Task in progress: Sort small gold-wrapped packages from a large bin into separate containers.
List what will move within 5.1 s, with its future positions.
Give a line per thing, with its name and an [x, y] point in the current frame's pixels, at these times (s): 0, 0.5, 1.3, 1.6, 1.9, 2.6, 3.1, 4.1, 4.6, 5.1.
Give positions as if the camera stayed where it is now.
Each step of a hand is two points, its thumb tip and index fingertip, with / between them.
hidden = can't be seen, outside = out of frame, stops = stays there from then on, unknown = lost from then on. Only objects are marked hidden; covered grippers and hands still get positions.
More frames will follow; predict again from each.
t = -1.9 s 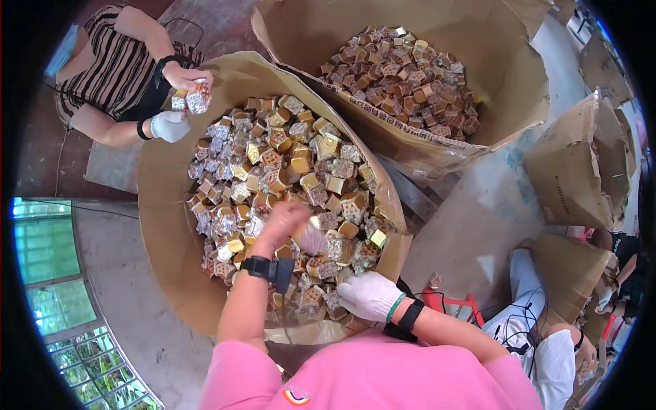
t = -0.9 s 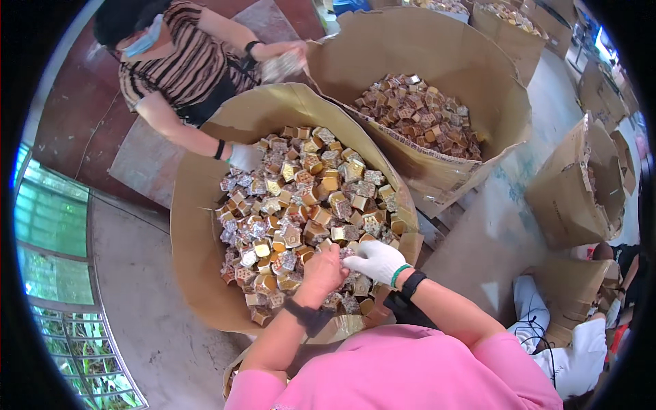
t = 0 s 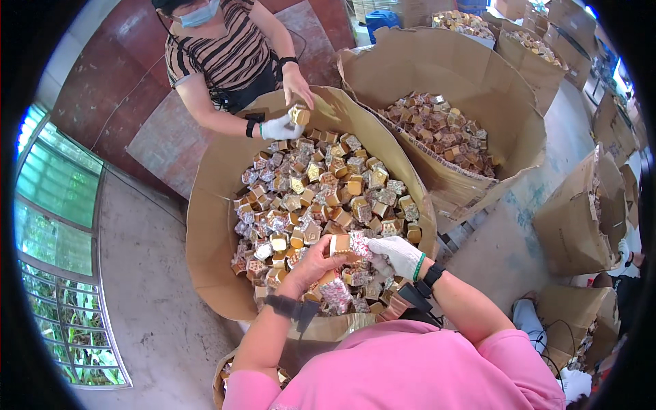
gold house-shaped package: [334, 293] [338, 285] [343, 265] [339, 266] [339, 273] [350, 274] [447, 134] hidden hidden hidden
gold house-shaped package: [348, 245] [351, 246] [322, 239] [321, 240] [335, 248] [336, 254] [415, 115] hidden hidden hidden
gold house-shaped package: hidden hidden hidden hidden hidden hidden hidden [374, 252] [357, 251] [337, 249]
left hand: [346, 257]/[344, 240] [334, 242]/[349, 245] [310, 242]/[321, 244] [311, 243]/[325, 245] [322, 250]/[342, 250] [325, 254]/[339, 254] [371, 183]/[366, 174] [364, 256]/[368, 257] [356, 258]/[352, 247] [328, 236]/[341, 236]
right hand: [369, 240]/[378, 256] [374, 232]/[379, 254] [353, 264]/[366, 271] [344, 275]/[360, 277] [353, 275]/[357, 278] [355, 287]/[357, 259] [471, 154]/[443, 157] [411, 235]/[405, 235] [362, 263]/[360, 255] [385, 239]/[378, 249]

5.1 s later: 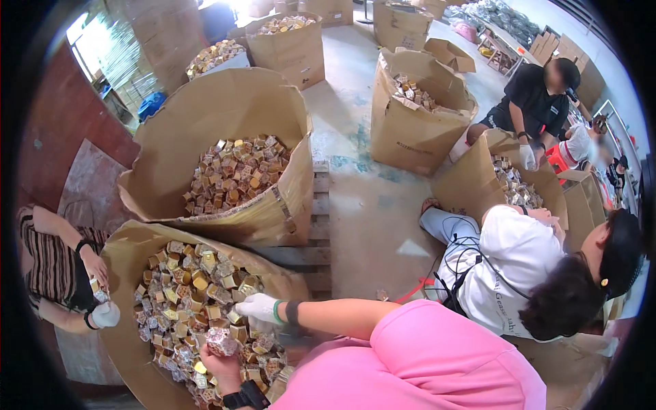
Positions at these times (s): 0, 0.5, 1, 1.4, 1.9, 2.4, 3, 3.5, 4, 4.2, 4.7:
gold house-shaped package: [220, 341] [228, 343] [236, 339] [253, 364] hidden hidden hidden [260, 371] [258, 372] [255, 378] [253, 379]
gold house-shaped package: hidden hidden hidden hidden hidden [251, 333] [260, 332] [223, 341] [211, 354] [213, 359] [209, 364]
left hand: [206, 339]/[214, 330] [206, 343]/[212, 335] [221, 344]/[224, 333] [238, 359]/[241, 357] [266, 349]/[260, 343] [267, 350]/[259, 344] [283, 341]/[269, 336] [260, 347]/[248, 337] [238, 348]/[233, 341] [234, 352]/[238, 344] [227, 350]/[243, 346]
right hand: [237, 308]/[243, 317] [226, 324]/[243, 335] [230, 327]/[240, 337] [265, 310]/[261, 308] [263, 311]/[264, 316] [264, 315]/[259, 312] [261, 310]/[258, 310] [243, 320]/[245, 317] [226, 321]/[244, 328] [230, 330]/[251, 333] [229, 335]/[243, 334]

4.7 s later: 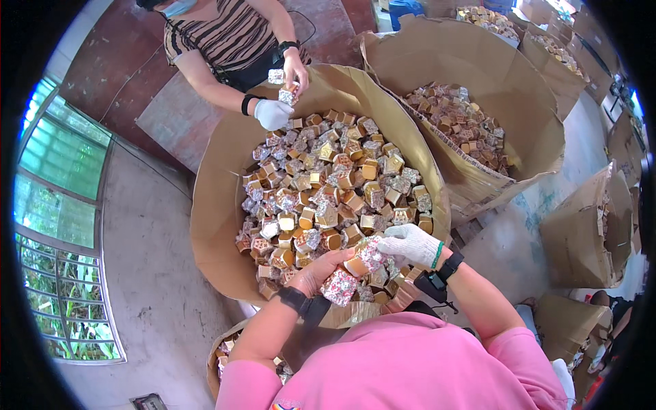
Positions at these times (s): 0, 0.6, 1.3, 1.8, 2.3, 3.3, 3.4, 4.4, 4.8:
gold house-shaped package: [339, 287] [348, 287] [474, 120] hidden hidden hidden hidden hidden hidden
gold house-shaped package: [366, 257] [363, 247] [450, 65] hidden hidden hidden hidden hidden hidden
gold house-shaped package: hidden hidden hidden hidden [335, 253] [334, 265] [335, 266] [356, 271] [355, 254]
gold house-shaped package: hidden hidden hidden hidden hidden [329, 240] [332, 240] [356, 231] [336, 230]
left hand: [352, 247]/[365, 257] [343, 245]/[362, 251] [388, 114]/[402, 119] [334, 231]/[328, 240] [327, 246]/[328, 244] [321, 245]/[321, 235] [323, 245]/[323, 234] [345, 235]/[355, 235] [328, 230]/[334, 228]
right hand: [380, 243]/[385, 251] [379, 230]/[383, 250] [414, 232]/[410, 241] [412, 236]/[406, 245] [409, 238]/[405, 244] [397, 251]/[394, 254] [394, 247]/[392, 254] [393, 208]/[391, 223] [372, 253]/[376, 262]

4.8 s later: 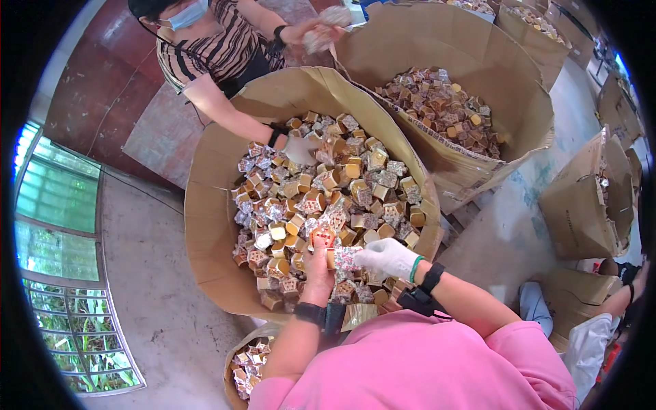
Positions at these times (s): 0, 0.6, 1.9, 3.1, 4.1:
gold house-shaped package: [345, 258] [336, 273] hidden hidden hidden
gold house-shaped package: [324, 236] [339, 243] hidden hidden hidden
pair of gold house-shaped packages: hidden hidden hidden [351, 236] [345, 263]
left hand: [315, 237]/[323, 234] [325, 244]/[344, 247] [329, 292]/[317, 274] [353, 263]/[346, 236] [333, 271]/[339, 244]
right hand: [360, 256]/[367, 264] [349, 273]/[351, 269] [396, 264]/[403, 263] [367, 233]/[374, 246] [373, 224]/[383, 242]

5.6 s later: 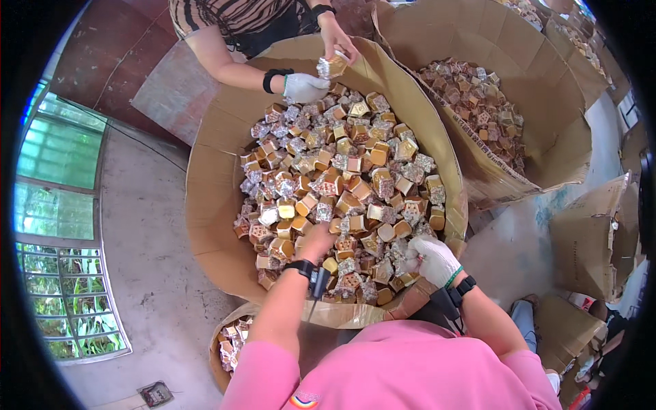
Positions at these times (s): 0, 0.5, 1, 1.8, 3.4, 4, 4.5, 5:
pair of gold house-shaped packages: hidden hidden hidden [366, 232] [345, 229] [342, 238] [329, 233] [401, 174]
left hand: [335, 236]/[330, 227] [365, 229]/[358, 219] [376, 205]/[374, 203] [349, 234]/[353, 225] [314, 217]/[342, 212] [301, 219]/[324, 209] [299, 225]/[324, 213] [379, 157]/[392, 148]
right hand: [416, 242]/[418, 250] [416, 245]/[416, 252] [416, 245]/[414, 254] [411, 232]/[410, 245] [390, 235]/[393, 251] [369, 252]/[372, 263] [355, 243]/[353, 260] [378, 260]/[374, 261]

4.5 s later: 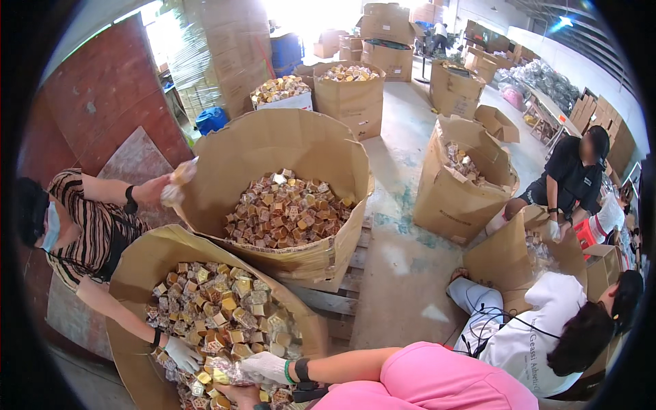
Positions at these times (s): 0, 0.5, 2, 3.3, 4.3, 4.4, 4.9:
pair of gold house-shaped packages: [230, 371] [228, 309] hidden hidden hidden hidden hidden
gold house-shaped package: hidden hidden hidden [252, 382] [243, 366] [243, 364] [210, 364]
gold house-shaped package: hidden hidden hidden hidden [257, 392] [258, 389] [233, 369]
left hand: [212, 379]/[224, 362] [206, 308]/[215, 296] [237, 402]/[218, 400] [247, 390]/[236, 382] [251, 372]/[241, 358] [248, 368]/[239, 356] [205, 370]/[216, 357]
right hand: [240, 366]/[250, 377] [278, 368]/[278, 370] [299, 358]/[306, 354] [259, 376]/[274, 375] [250, 355]/[263, 363] [250, 347]/[261, 357] [253, 373]/[260, 376]

